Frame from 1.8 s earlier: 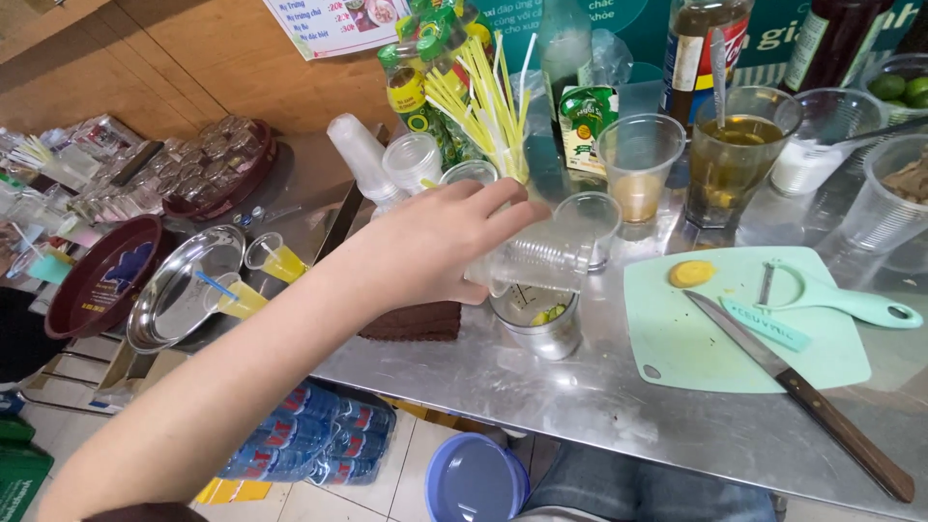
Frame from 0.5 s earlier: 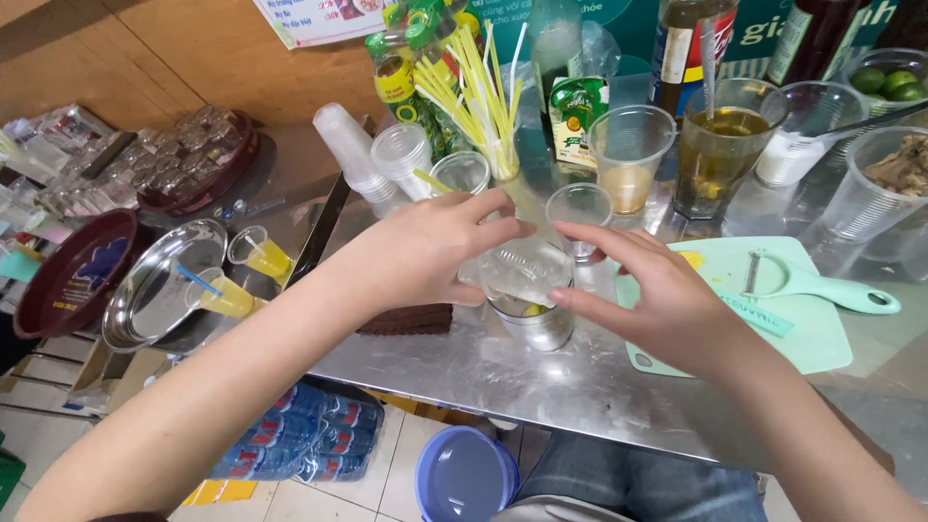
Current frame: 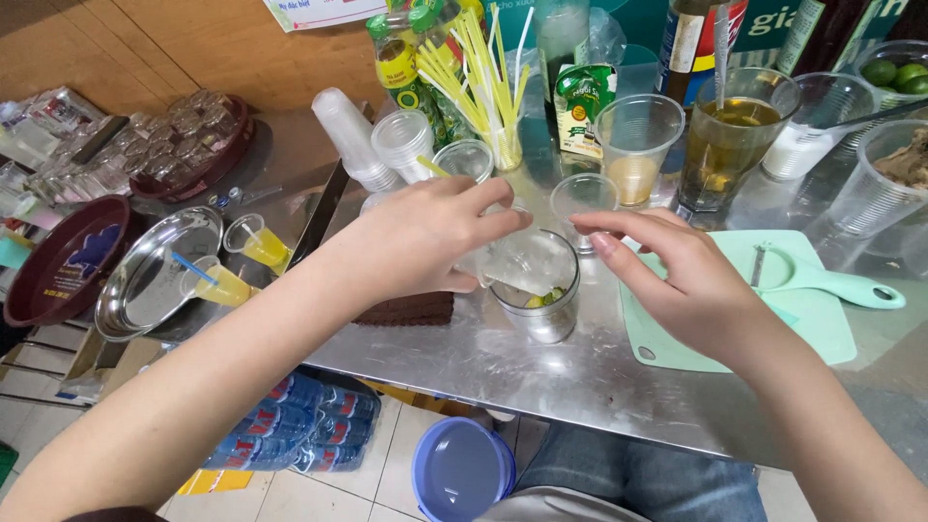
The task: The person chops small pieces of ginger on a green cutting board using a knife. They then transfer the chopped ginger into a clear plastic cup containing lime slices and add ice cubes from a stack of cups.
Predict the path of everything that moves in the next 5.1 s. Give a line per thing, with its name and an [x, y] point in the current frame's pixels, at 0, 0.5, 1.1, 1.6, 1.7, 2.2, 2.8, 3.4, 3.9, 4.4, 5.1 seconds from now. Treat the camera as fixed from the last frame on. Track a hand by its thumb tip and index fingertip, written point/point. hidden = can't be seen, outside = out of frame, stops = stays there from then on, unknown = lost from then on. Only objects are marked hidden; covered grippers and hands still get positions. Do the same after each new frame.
clear ribbed plastic cup: [508, 261] [515, 263] [526, 265] [527, 258] [524, 254] [524, 244] [526, 243] [532, 246] [543, 249] [556, 249] [566, 238]
left hand: [467, 287]/[521, 220] [466, 284]/[525, 225] [470, 282]/[535, 230] [481, 287]/[535, 218] [480, 285]/[537, 216] [475, 279]/[546, 198] [475, 279]/[546, 190] [467, 279]/[563, 188] [472, 280]/[585, 186] [483, 265]/[611, 188] [517, 199]/[638, 174]
right hand: [602, 242]/[570, 224] [697, 303]/[671, 287] [644, 353]/[649, 315] [544, 298]/[549, 226] [544, 295]/[551, 226] [553, 286]/[550, 213] [548, 276]/[544, 213] [550, 279]/[542, 219] [558, 281]/[545, 214] [573, 285]/[556, 210] [582, 274]/[569, 207]

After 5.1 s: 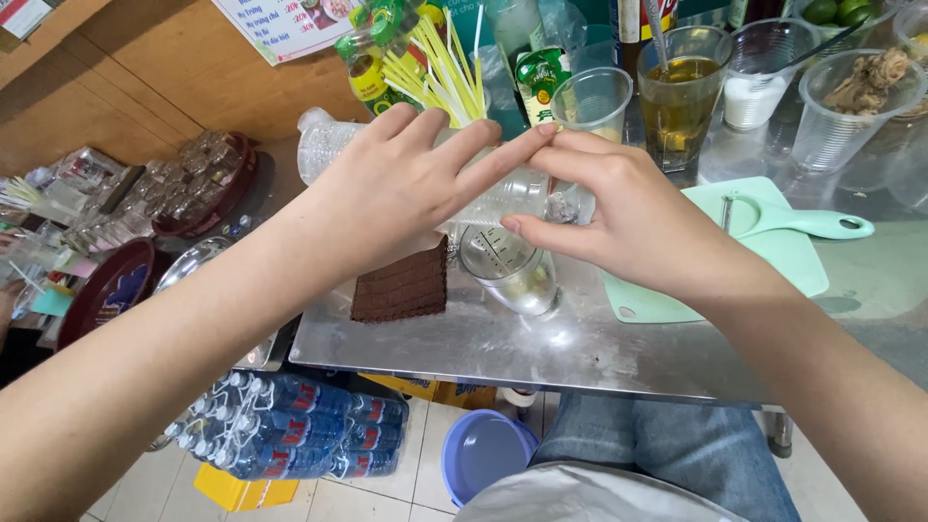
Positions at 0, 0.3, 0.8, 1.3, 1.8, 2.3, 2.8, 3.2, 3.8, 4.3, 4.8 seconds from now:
clear ribbed plastic cup: [497, 196] [502, 189] [509, 185] [503, 184] [493, 170] [488, 159] [483, 134] [481, 116] [498, 209] [485, 200] [337, 146]
left hand: [457, 170]/[545, 129] [463, 151]/[553, 120] [477, 158]/[560, 112] [450, 166]/[531, 106] [458, 150]/[498, 83] [448, 140]/[485, 69] [436, 130]/[475, 31] [415, 144]/[467, 8] [460, 240]/[502, 132] [483, 260]/[468, 119] [400, 196]/[295, 96]
right hand: [510, 224]/[495, 169] [516, 219]/[514, 175] [521, 216]/[506, 156] [511, 212]/[493, 150] [502, 197]/[510, 155] [496, 190]/[500, 148] [491, 167]/[515, 121] [490, 151]/[477, 92] [512, 227]/[489, 160] [505, 202]/[500, 144] [282, 120]/[272, 20]

